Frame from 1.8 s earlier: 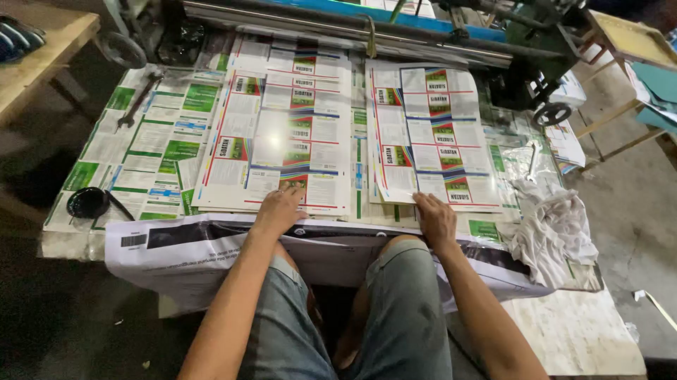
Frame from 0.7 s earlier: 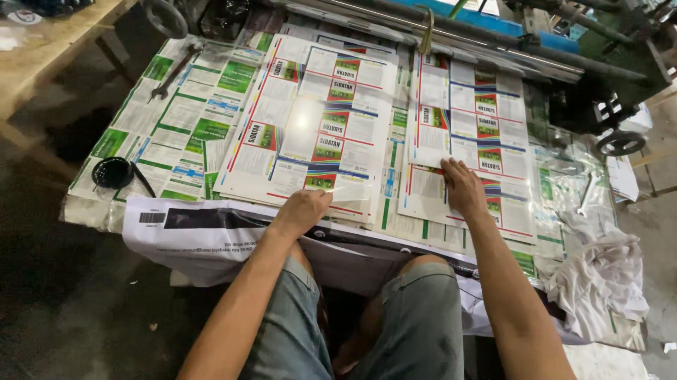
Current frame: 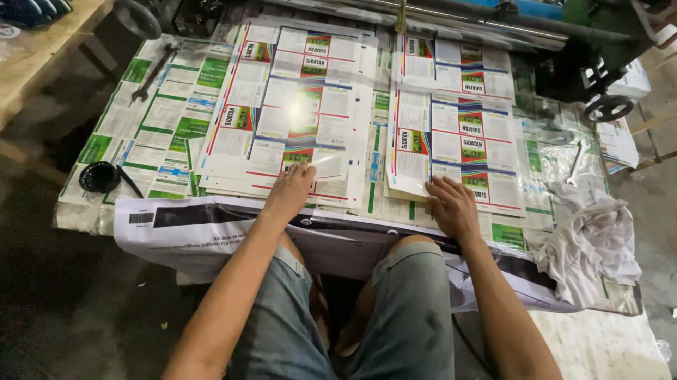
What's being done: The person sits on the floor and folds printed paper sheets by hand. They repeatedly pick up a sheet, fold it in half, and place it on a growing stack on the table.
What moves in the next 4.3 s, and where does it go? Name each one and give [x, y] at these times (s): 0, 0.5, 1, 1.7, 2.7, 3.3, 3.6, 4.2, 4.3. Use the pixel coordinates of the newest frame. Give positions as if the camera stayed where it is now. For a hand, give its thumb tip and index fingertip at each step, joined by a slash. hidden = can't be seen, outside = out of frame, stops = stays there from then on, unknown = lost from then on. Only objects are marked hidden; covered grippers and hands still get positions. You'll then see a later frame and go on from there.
printed paper sheet: [293, 97] [300, 77] [307, 62] [304, 38] [304, 38] hidden hidden hidden hidden
printed paper sheet: [455, 146] [465, 121] [449, 101] [456, 127] [450, 100] [454, 72] [454, 72] hidden hidden
printed paper sheet: hidden [286, 151] [286, 151] [286, 151] [284, 108] [289, 100] [299, 97] [304, 73] [304, 71]
printed paper sheet: hidden hidden hidden hidden [454, 159] [454, 159] [454, 159] [454, 159] [453, 97]
left hand: [304, 182]/[309, 173] [308, 156]/[312, 150] [312, 133]/[316, 126] [313, 211]/[311, 182] [309, 198]/[312, 191] [310, 192]/[320, 174] [315, 174]/[322, 160] [319, 143]/[326, 129] [320, 142]/[327, 125]
right hand: [431, 198]/[429, 183] [433, 203]/[435, 203] [427, 200]/[433, 198] [449, 181]/[445, 172] [428, 165]/[426, 149] [416, 204]/[420, 178] [418, 206]/[426, 182] [418, 204]/[419, 193] [419, 205]/[419, 195]

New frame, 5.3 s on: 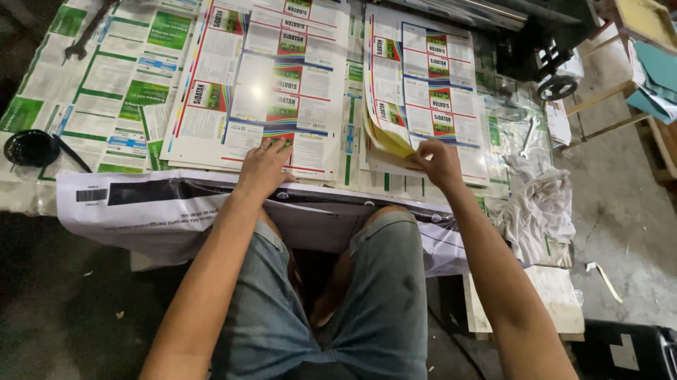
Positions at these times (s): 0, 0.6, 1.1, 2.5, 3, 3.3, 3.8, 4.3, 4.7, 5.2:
printed paper sheet: [423, 90] [424, 88] [424, 77] [427, 40] hidden hidden hidden hidden hidden hidden
printed paper sheet: [264, 84] [264, 84] [268, 63] [300, 46] [292, 24] outside outside outside outside hidden
printed paper sheet: hidden hidden [419, 172] [430, 118] [429, 94] [438, 96] [441, 106] [432, 87] [424, 68] [440, 18]
printed paper sheet: hidden hidden hidden [281, 116] [281, 116] [281, 116] [281, 116] [281, 116] [269, 66] [274, 52]
left hand: [293, 180]/[289, 149] [289, 177]/[286, 154] [282, 164]/[284, 160] [292, 138]/[299, 125] [298, 119]/[303, 99] [303, 171]/[301, 134] [298, 184]/[294, 155] [292, 170]/[296, 157] [295, 169]/[297, 155] [286, 167]/[300, 147]
right hand: [410, 157]/[421, 158] [402, 173]/[396, 155] [397, 154]/[394, 137] [397, 174]/[397, 170] [398, 175]/[397, 161] [406, 172]/[401, 157] [405, 183]/[403, 166] [405, 163]/[403, 146] [403, 145]/[402, 129] [382, 176]/[392, 145]

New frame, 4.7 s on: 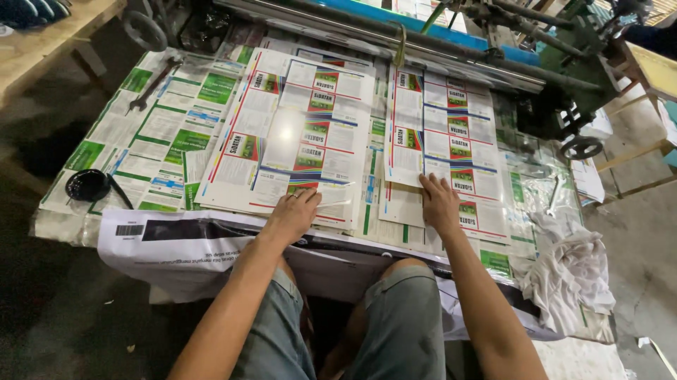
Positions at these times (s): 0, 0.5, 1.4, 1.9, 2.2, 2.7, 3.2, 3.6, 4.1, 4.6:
printed paper sheet: [442, 127] [455, 95] [455, 95] hidden hidden hidden hidden hidden hidden hidden
printed paper sheet: [296, 132] [302, 118] [320, 92] [318, 83] [320, 57] [320, 57] [320, 57] [320, 57] hidden hidden
printed paper sheet: [444, 213] [444, 213] [450, 147] [446, 141] [447, 141] [462, 150] [445, 139] [446, 127] [452, 107] [452, 107]
printed paper sheet: hidden hidden [300, 150] [300, 150] [300, 150] [300, 150] [300, 150] [290, 123] [286, 120] [317, 118]
printed paper sheet: hidden hidden hidden hidden hidden hidden hidden [444, 204] [444, 204] [460, 182]
left hand: [314, 210]/[317, 197] [306, 207]/[321, 189] [318, 165]/[330, 152] [323, 156]/[332, 138] [324, 207]/[323, 172] [311, 219]/[311, 190] [311, 213]/[310, 195] [310, 209]/[311, 196] [314, 196]/[324, 180] [318, 193]/[326, 181]
right hand: [423, 191]/[421, 175] [400, 222]/[411, 191] [408, 219]/[410, 218] [406, 221]/[409, 216] [405, 216]/[412, 218] [437, 204]/[437, 194] [414, 208]/[411, 192] [414, 192]/[410, 177] [400, 205]/[406, 181] [417, 221]/[415, 212]

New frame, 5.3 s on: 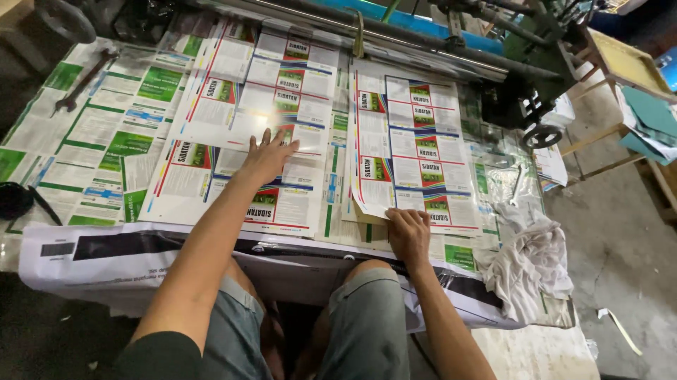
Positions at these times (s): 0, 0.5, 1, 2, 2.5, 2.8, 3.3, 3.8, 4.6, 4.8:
printed paper sheet: [264, 87] [256, 59] [256, 59] [256, 59] hidden hidden hidden hidden hidden hidden
printed paper sheet: [413, 146] [422, 153] [415, 164] [404, 117] [411, 94] [411, 94] [411, 94] hidden hidden hidden
printed paper sheet: [233, 188] [233, 188] [233, 188] [229, 133] [219, 146] [234, 134] [257, 101] [236, 81] stops
printed paper sheet: hidden hidden hidden [405, 203] [405, 203] [405, 203] [405, 203] [405, 203] [410, 149] [404, 149]
printed paper sheet: hidden hidden hidden hidden hidden [233, 206] [233, 206] [233, 206] [253, 135] [251, 132]
left hand: [288, 160]/[297, 145] [283, 246]/[279, 202] [280, 235]/[275, 205] [275, 220]/[281, 210] [263, 214]/[276, 205] [263, 194]/[272, 188] [281, 161]/[286, 159] [296, 202]/[298, 178] [289, 215]/[284, 208] [279, 213]/[283, 209]
right hand: [391, 221]/[389, 215] [408, 203]/[408, 204] [394, 220]/[389, 207] [384, 174]/[382, 160] [377, 229]/[385, 198] [384, 226]/[388, 205] [379, 227]/[388, 204] [385, 228]/[386, 204] [407, 201]/[406, 202] [406, 194]/[411, 192]

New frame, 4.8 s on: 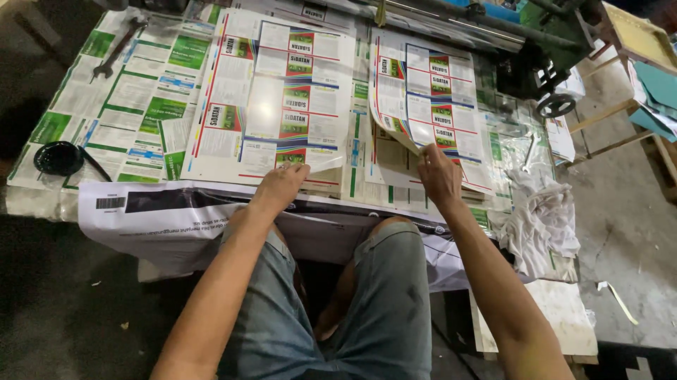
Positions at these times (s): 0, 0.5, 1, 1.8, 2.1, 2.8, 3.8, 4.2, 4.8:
printed paper sheet: [425, 100] [426, 106] [437, 114] [428, 94] [427, 85] [431, 69] hidden hidden hidden
printed paper sheet: [275, 97] [271, 98] [267, 95] [272, 92] [273, 88] [274, 99] [279, 62] [286, 48] [304, 12]
printed paper sheet: hidden hidden hidden [432, 158] [432, 158] [432, 158] [432, 102] [442, 81] [453, 108]
left hand: [298, 177]/[301, 173] [297, 176]/[296, 179] [301, 167]/[302, 162] [295, 176]/[303, 161] [295, 176]/[302, 160] [296, 159]/[305, 136] [308, 139]/[313, 127] [309, 126]/[316, 110] [306, 200]/[304, 163]
right hand: [417, 161]/[422, 159] [406, 168]/[417, 168] [406, 170]/[406, 167] [394, 162]/[391, 149] [393, 150]/[393, 136] [409, 204]/[417, 184] [409, 190]/[412, 189] [422, 168]/[425, 169] [412, 194]/[409, 182]

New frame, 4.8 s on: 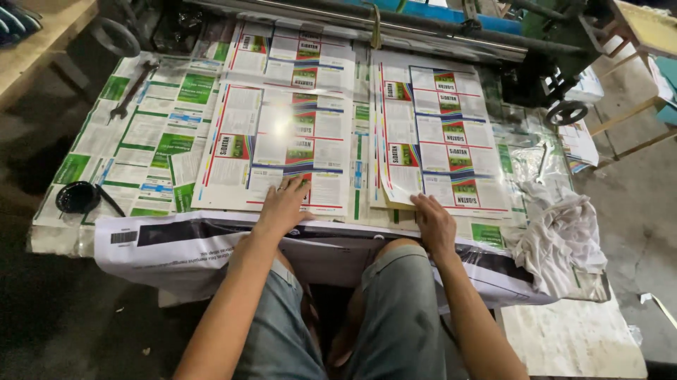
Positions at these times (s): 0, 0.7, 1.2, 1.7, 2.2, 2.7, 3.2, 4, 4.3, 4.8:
printed paper sheet: [439, 132] [425, 100] [427, 72] [427, 72] [427, 72] hidden hidden hidden hidden hidden
printed paper sheet: [277, 146] [282, 105] [294, 95] [289, 108] [291, 89] [291, 70] [291, 50] [291, 50] hidden hidden
printed paper sheet: hidden [429, 160] [429, 160] [429, 160] [423, 120] [423, 104] [416, 122] [418, 101] [418, 94] [424, 74]
printed paper sheet: hidden hidden hidden [265, 194] [265, 194] [265, 194] [265, 194] [280, 118] [272, 112] [283, 107]
left hand: [312, 219]/[309, 182] [299, 200]/[304, 193] [302, 176]/[299, 172] [306, 186]/[313, 178] [310, 163]/[317, 157] [318, 160]/[321, 140] [305, 221]/[300, 183] [304, 195]/[305, 196] [294, 167]/[292, 164] [305, 179]/[303, 175]
right hand: [419, 209]/[414, 197] [410, 178]/[405, 164] [396, 205]/[403, 173] [408, 211]/[403, 194] [414, 204]/[411, 198] [433, 178]/[429, 159] [410, 204]/[404, 184] [412, 171]/[408, 153] [407, 170]/[410, 150] [402, 212]/[399, 189]

